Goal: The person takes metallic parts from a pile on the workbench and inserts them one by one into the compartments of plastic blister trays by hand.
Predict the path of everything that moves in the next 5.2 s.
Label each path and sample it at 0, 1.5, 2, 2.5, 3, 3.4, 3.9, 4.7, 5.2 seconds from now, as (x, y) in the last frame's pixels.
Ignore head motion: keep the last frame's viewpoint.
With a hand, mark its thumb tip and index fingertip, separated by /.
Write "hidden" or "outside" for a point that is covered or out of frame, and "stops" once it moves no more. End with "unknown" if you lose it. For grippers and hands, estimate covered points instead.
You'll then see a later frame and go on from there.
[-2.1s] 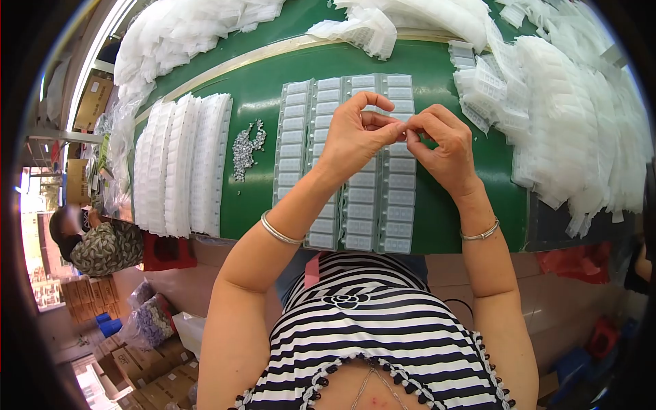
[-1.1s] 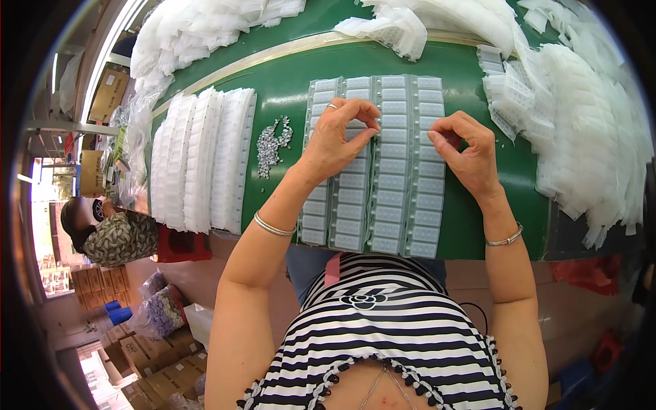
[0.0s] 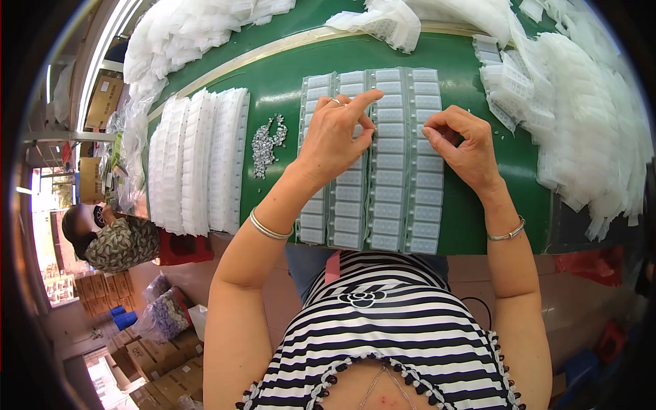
left hand: (364, 130)/(381, 100) (365, 130)/(383, 102) (372, 126)/(391, 112) (379, 163)/(377, 131) (522, 399)/(568, 332) outside/(550, 392) outside/(557, 354) (434, 121)/(443, 113) (454, 112)/(459, 110)
right hand: (429, 134)/(432, 134) (426, 139)/(426, 136) (423, 139)/(424, 136) (440, 117)/(440, 116) (447, 112)/(447, 113) (460, 102)/(459, 102) (484, 110)/(485, 109) (477, 105)/(479, 103) (480, 101)/(482, 98)

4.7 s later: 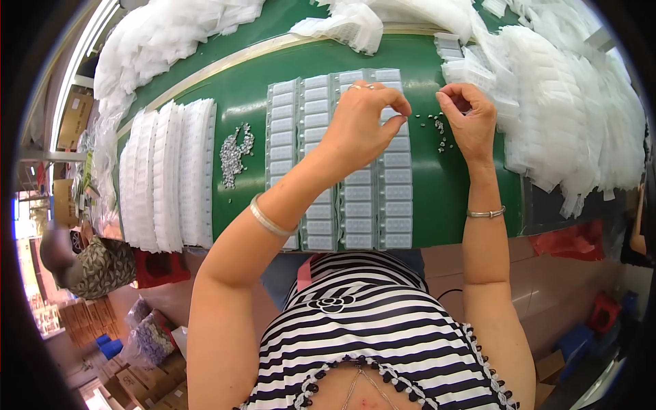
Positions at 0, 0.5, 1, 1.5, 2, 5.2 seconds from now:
small metal part: hidden hidden (419, 99) (395, 128) (398, 123) (343, 145)
left hand: (398, 118)/(407, 109) (417, 108)/(423, 106) (418, 105)/(412, 88) (388, 130)/(380, 111) (397, 129)/(386, 106) (330, 149)/(344, 123)
right hand: (440, 100)/(441, 97) (442, 96)/(444, 92) (434, 104)/(435, 99) (399, 132)/(396, 126) (403, 128)/(403, 123) (403, 129)/(403, 126)

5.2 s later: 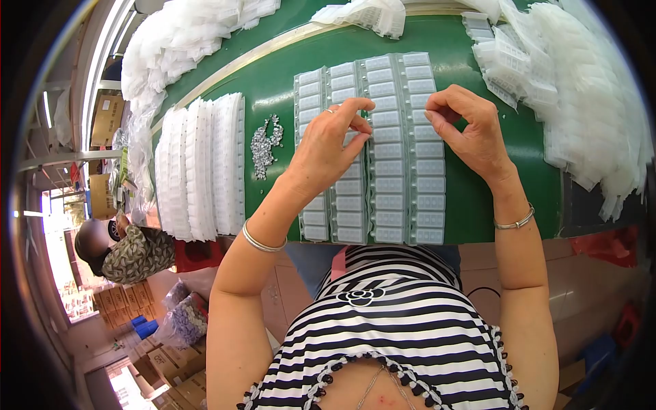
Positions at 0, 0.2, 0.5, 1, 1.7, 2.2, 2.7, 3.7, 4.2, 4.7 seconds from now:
small metal part: hidden hidden hidden hidden hidden (470, 106) (439, 119) (373, 149) (372, 151) hidden
left hand: (358, 139)/(371, 112) (361, 140)/(372, 114) (364, 138)/(374, 122) (371, 139)/(377, 126) (455, 109)/(465, 99) (458, 110)/(463, 95) (461, 112)/(472, 103) (366, 154)/(368, 141) (364, 157)/(369, 141) (364, 153)/(374, 142)

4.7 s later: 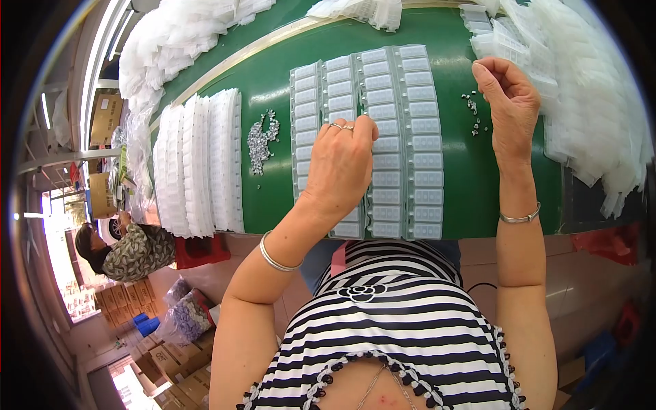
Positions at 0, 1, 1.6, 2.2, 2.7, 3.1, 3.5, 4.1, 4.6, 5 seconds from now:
small metal part: hidden hidden hidden hidden hidden (442, 121) (383, 146) (385, 130) (375, 142) (363, 162)
left hand: (360, 146)/(371, 135) (361, 154)/(366, 144) (468, 139)/(476, 128) (459, 129)/(466, 117) (463, 129)/(476, 120) (437, 130)/(428, 107) (380, 147)/(370, 127) (380, 140)/(368, 121) (339, 151)/(328, 131) (276, 196)/(268, 187)
right hand: (475, 71)/(475, 67) (496, 64)/(496, 60) (494, 86)/(494, 86) unknown

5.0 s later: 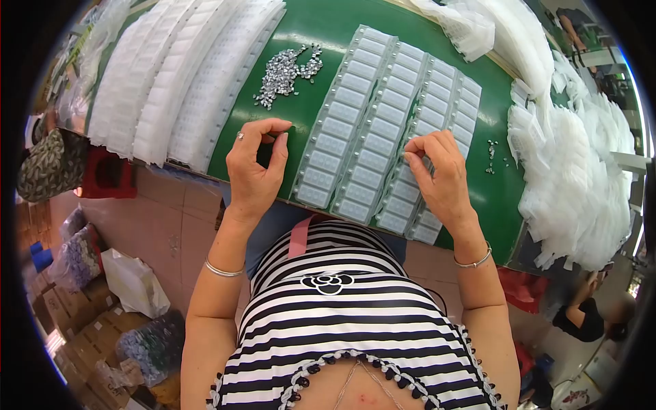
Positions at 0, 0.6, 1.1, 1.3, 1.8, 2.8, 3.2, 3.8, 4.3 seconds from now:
small metal part: (404, 153) (403, 153) (401, 155) (402, 153) (403, 148) (480, 174) (480, 174) (401, 146) (408, 150)
right hand: (410, 158)/(410, 155) (408, 162)/(407, 159) (410, 163)/(407, 157) (409, 166)/(408, 158) (408, 157)/(406, 153) (479, 180)/(478, 180) (477, 179)/(477, 178) (405, 153)/(403, 152) (410, 157)/(409, 156)

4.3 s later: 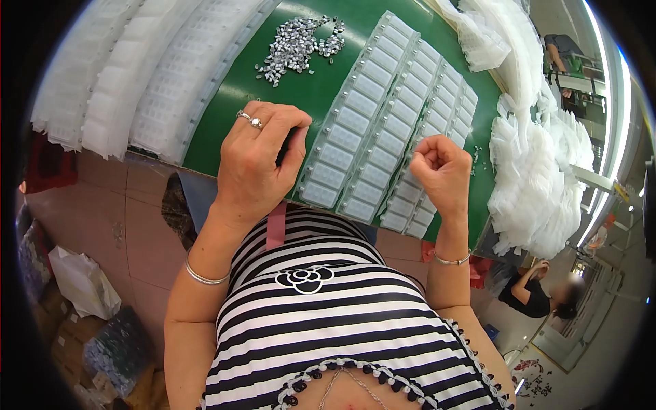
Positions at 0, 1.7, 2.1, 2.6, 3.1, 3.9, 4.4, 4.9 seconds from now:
small metal part: (415, 152) (417, 147) (410, 142) (415, 178) (415, 182) (424, 162) (420, 158) hidden
left hand: (294, 133)/(305, 125) (295, 133)/(304, 126) (294, 134)/(304, 125) (373, 170)/(395, 167) (393, 183)/(419, 187) (407, 157)/(424, 156) stops
right hand: (415, 159)/(416, 158) (418, 157)/(419, 155) (417, 147)/(415, 147) (417, 182)/(422, 182) (416, 185)/(417, 185) (470, 184)/(472, 181) (465, 186)/(469, 183) unknown

